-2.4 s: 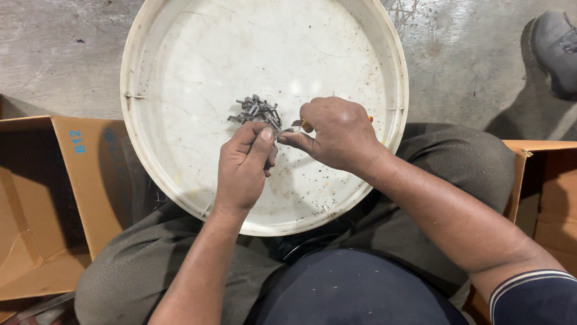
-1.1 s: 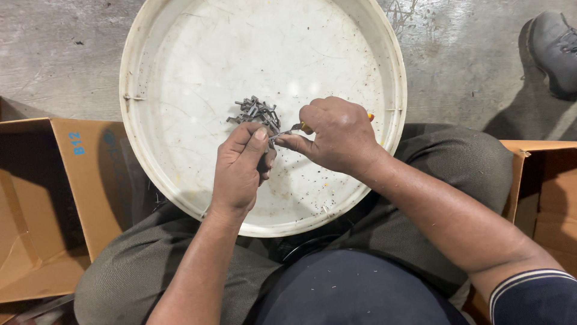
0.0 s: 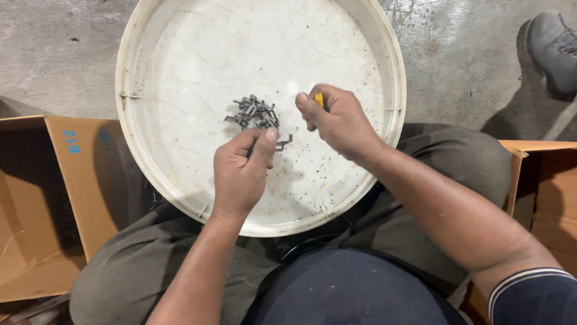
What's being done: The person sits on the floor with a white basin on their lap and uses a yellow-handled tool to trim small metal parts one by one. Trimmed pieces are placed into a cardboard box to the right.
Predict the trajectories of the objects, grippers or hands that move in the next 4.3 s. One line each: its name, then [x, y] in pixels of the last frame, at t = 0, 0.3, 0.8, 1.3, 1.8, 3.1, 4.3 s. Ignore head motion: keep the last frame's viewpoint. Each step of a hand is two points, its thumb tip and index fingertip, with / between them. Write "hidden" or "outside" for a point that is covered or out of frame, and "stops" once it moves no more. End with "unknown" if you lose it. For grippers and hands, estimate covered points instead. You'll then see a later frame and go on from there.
yellow-handled trimming knife: [319, 100] [302, 127] [301, 134] [302, 139] [307, 112] [294, 140] [298, 137]
small dark bent metal part: [282, 143] [279, 142] [282, 146] [283, 145] [282, 128] [276, 143] [276, 155]
left hand: [273, 132]/[277, 147] [268, 127]/[271, 148] [275, 130]/[274, 149] [276, 129]/[273, 150] [272, 125]/[284, 143] [266, 122]/[273, 131] [277, 126]/[282, 135]
right hand: [293, 103]/[302, 116] [281, 159]/[304, 132] [284, 154]/[305, 137] [284, 150]/[309, 142] [290, 127]/[292, 126] [275, 173]/[308, 152] [285, 156]/[288, 154]

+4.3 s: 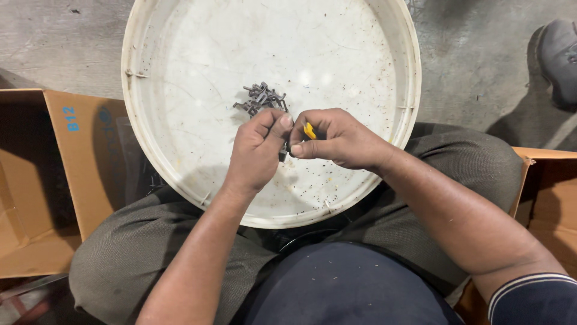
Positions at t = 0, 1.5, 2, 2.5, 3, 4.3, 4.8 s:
yellow-handled trimming knife: [309, 131] [302, 127] [298, 137] [296, 140] [304, 116] [313, 128] [303, 119]
small dark bent metal part: [285, 147] [276, 139] [273, 137] [275, 138] [280, 143] [288, 139] [281, 134]
left hand: [289, 118]/[293, 128] [270, 113]/[278, 123] [267, 111]/[274, 123] [269, 112]/[274, 125] [275, 115]/[279, 126] [282, 120]/[290, 120] [263, 112]/[274, 121]
right hand: [294, 149]/[297, 148] [291, 132]/[287, 123] [293, 143]/[287, 132] [291, 146]/[287, 135] [298, 122]/[295, 115] [292, 150]/[304, 142] [307, 122]/[299, 120]

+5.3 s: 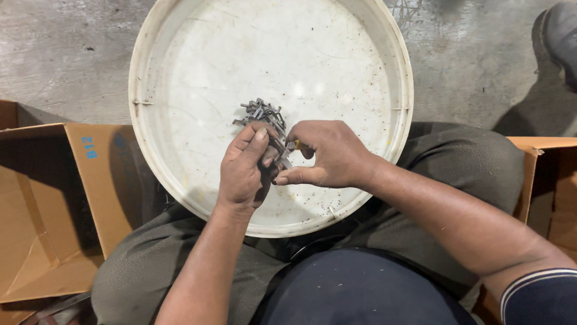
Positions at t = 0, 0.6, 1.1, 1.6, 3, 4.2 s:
yellow-handled trimming knife: [297, 144] [295, 149] [305, 136] [308, 141] [306, 140] [343, 145]
small dark bent metal part: [282, 152] [281, 149] [291, 142] [291, 141] [291, 142] hidden
left hand: [263, 131]/[272, 137] [258, 131]/[268, 135] [279, 136]/[283, 154] [276, 136]/[282, 155] [274, 137]/[282, 155] [208, 156]/[195, 137]
right hand: [279, 187]/[300, 151] [282, 184]/[309, 156] [284, 158]/[318, 145] [279, 159]/[320, 150] [279, 160]/[319, 149] [300, 156]/[298, 154]

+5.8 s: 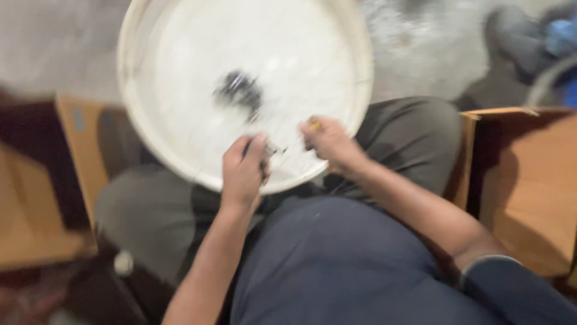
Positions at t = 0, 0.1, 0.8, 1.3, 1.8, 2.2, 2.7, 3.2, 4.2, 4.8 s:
yellow-handled trimming knife: [315, 126] [310, 133] [300, 139] [299, 150] [300, 137] [301, 143] [300, 142] [300, 145] [307, 136] [297, 143]
left hand: [259, 144]/[264, 153] [252, 137]/[258, 144] [266, 142]/[271, 141] [274, 149]/[277, 147] [272, 145]/[277, 155] [274, 145]/[279, 155] [272, 144]/[277, 155] [272, 144]/[277, 156] [272, 143]/[280, 150] [274, 139]/[276, 154]
right hand: [307, 130]/[307, 139] [296, 140]/[301, 143] [278, 159]/[297, 143] [280, 160]/[305, 151] [280, 152]/[303, 142] [282, 153]/[307, 146] [281, 153]/[307, 146] [282, 154]/[306, 148] [287, 151]/[290, 142] [283, 160]/[302, 146]

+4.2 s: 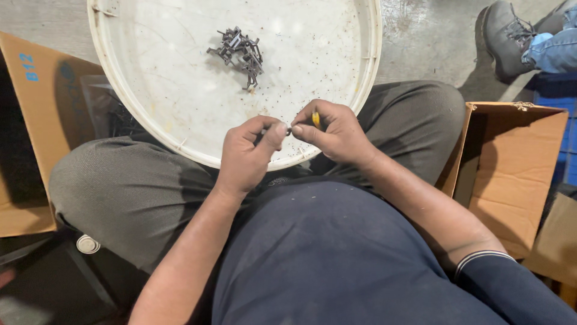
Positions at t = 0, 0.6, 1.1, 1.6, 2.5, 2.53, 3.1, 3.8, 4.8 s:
yellow-handled trimming knife: [316, 119] [303, 125] [303, 128] [320, 114] [300, 137] [299, 137] [298, 141] [306, 131] [296, 138]
small dark bent metal part: [288, 130] [285, 136] [284, 130] [298, 131] [283, 141] [282, 141] [282, 141] [282, 146] [274, 137]
left hand: [279, 123]/[284, 132] [279, 119]/[278, 136] [276, 116]/[278, 133] [291, 130]/[296, 130] [275, 117]/[276, 130] [275, 117]/[276, 130] [277, 118]/[278, 129] [283, 118]/[282, 131] [269, 112]/[269, 127]
right hand: [292, 134]/[296, 123] [285, 143]/[309, 129] [289, 138]/[308, 135] [299, 118]/[299, 111] [284, 163]/[303, 142] [284, 164]/[303, 142] [280, 165]/[305, 146] [292, 144]/[293, 142] [292, 144]/[284, 133]

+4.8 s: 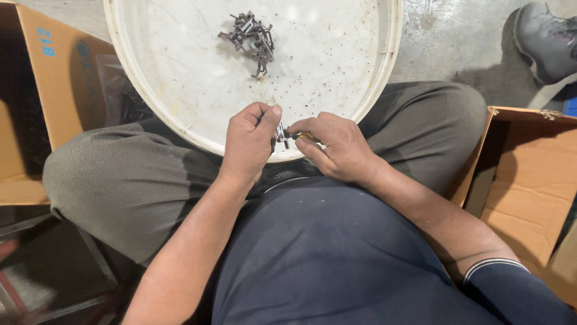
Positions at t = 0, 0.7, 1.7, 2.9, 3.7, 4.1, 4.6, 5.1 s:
yellow-handled trimming knife: [305, 136] [313, 127] [309, 145] [322, 126] [324, 127] [333, 119] [315, 82] [291, 71]
small dark bent metal part: [282, 135] [291, 136] [293, 139] [305, 125] [308, 127] [304, 124] [242, 116] hidden
left hand: [278, 108]/[278, 124] [279, 110]/[286, 118] [285, 113]/[288, 124] [292, 130]/[301, 133] [294, 131]/[302, 138] [293, 129]/[300, 136] [216, 88]/[227, 79] [245, 104]/[222, 77]
right hand: [300, 143]/[293, 131] [309, 129]/[303, 121] [287, 167]/[316, 146] [295, 141]/[330, 130] [296, 144]/[332, 136] [311, 139]/[315, 109] [289, 96]/[289, 73] [275, 81]/[283, 66]

